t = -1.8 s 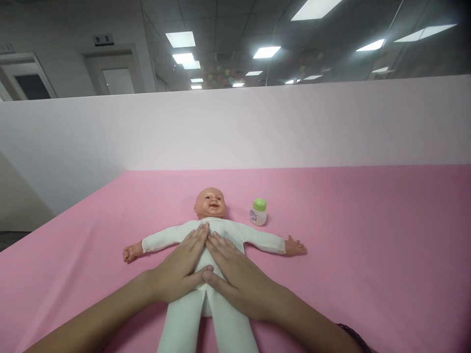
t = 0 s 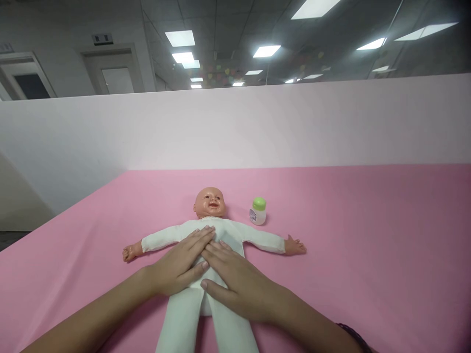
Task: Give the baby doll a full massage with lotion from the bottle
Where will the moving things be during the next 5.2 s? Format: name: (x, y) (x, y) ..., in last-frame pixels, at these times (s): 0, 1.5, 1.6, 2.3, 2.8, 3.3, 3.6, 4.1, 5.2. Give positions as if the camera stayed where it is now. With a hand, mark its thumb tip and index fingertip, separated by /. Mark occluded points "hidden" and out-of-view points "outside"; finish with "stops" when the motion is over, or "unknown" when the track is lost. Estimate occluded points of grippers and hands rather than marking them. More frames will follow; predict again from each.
left hand: (209, 265)/(216, 233) (202, 249)/(200, 228) (200, 247)/(199, 231) (193, 243)/(181, 258) (192, 242)/(177, 257) (187, 236)/(173, 249) (190, 234)/(192, 224) (194, 247)/(203, 222) (186, 242)/(191, 219)
right hand: (203, 284)/(195, 247) (214, 256)/(222, 232) (217, 253)/(222, 234) (224, 247)/(234, 262) (222, 249)/(239, 269) (236, 228)/(253, 246) (242, 232)/(236, 229) (245, 247)/(225, 223) (234, 242)/(245, 222)

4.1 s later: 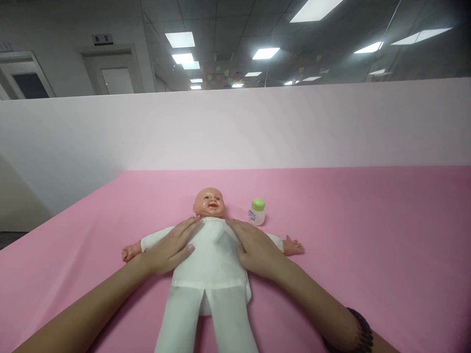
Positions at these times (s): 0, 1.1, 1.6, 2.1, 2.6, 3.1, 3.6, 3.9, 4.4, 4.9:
left hand: (193, 247)/(202, 222) (185, 242)/(190, 219) (181, 243)/(190, 225) (176, 242)/(178, 224) (175, 239)/(171, 233) (169, 241)/(169, 235) (155, 246)/(164, 235) (149, 245)/(161, 234) (148, 246)/(155, 238) (148, 244)/(151, 236)
right hand: (244, 247)/(224, 224) (233, 242)/(244, 222) unknown

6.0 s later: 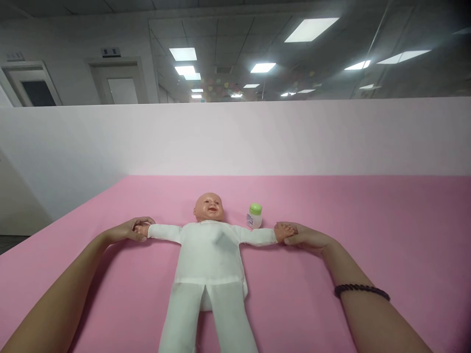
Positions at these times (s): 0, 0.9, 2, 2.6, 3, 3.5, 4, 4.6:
left hand: (145, 241)/(153, 228) (151, 232)/(158, 220) (178, 221)/(176, 209) (194, 243)/(200, 230) (194, 247)/(205, 236) (180, 229)/(181, 216) (160, 222)/(163, 219) (169, 221)/(167, 219)
right hand: (285, 243)/(282, 235) (282, 237)/(279, 229) (260, 218)/(259, 207) (234, 260)/(223, 248) (231, 266)/(215, 257) (245, 243)/(238, 227) (275, 223)/(273, 217) (267, 229)/(273, 225)

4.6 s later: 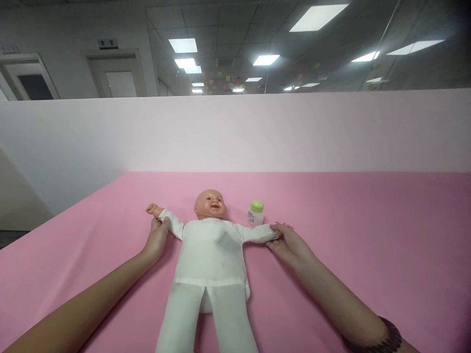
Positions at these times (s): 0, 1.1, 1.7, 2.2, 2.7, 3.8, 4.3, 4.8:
left hand: (168, 218)/(166, 216) (189, 242)/(201, 235) (172, 217)/(165, 211) (169, 224)/(166, 219) (177, 217)/(166, 202) (186, 237)/(197, 224) (171, 219)/(164, 212) unknown
right hand: (270, 227)/(277, 223) (242, 258)/(218, 242) (265, 214)/(277, 202) (268, 228)/(273, 228) (268, 218)/(277, 210) (239, 252)/(230, 238) (267, 216)/(269, 215) (267, 221)/(262, 221)

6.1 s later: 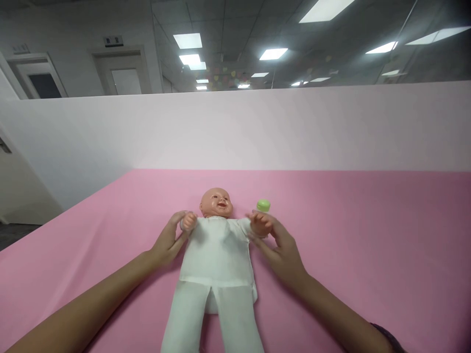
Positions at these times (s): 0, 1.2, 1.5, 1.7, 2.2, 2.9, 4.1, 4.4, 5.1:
left hand: (185, 230)/(188, 214) (170, 217)/(161, 209) (187, 229)/(187, 212) (192, 240)/(209, 233) (190, 238)/(199, 227) (168, 219)/(167, 216) (194, 239)/(209, 234) (189, 236)/(198, 222) (170, 223)/(166, 216)
right hand: (253, 234)/(254, 214) (276, 216)/(278, 211) (254, 229)/(257, 212) (245, 249)/(238, 233) (246, 252)/(236, 237) (274, 222)/(272, 223) (243, 254)/(227, 243) (247, 244)/(242, 228) (276, 225)/(280, 220)

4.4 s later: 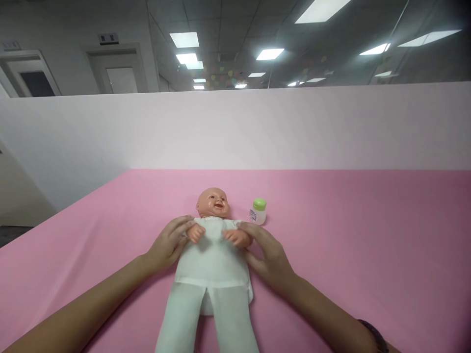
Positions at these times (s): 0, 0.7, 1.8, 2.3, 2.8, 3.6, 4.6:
left hand: (185, 236)/(194, 222) (166, 224)/(163, 217) (188, 241)/(206, 235) (177, 221)/(171, 207) (164, 222)/(154, 220) (155, 211)/(151, 208) (149, 223)/(158, 218)
right hand: (243, 244)/(238, 228) (272, 225)/(277, 220) (239, 255)/(228, 248) (263, 219)/(272, 205) (272, 224)/(276, 219) (282, 218)/(286, 217) (292, 235)/(284, 232)

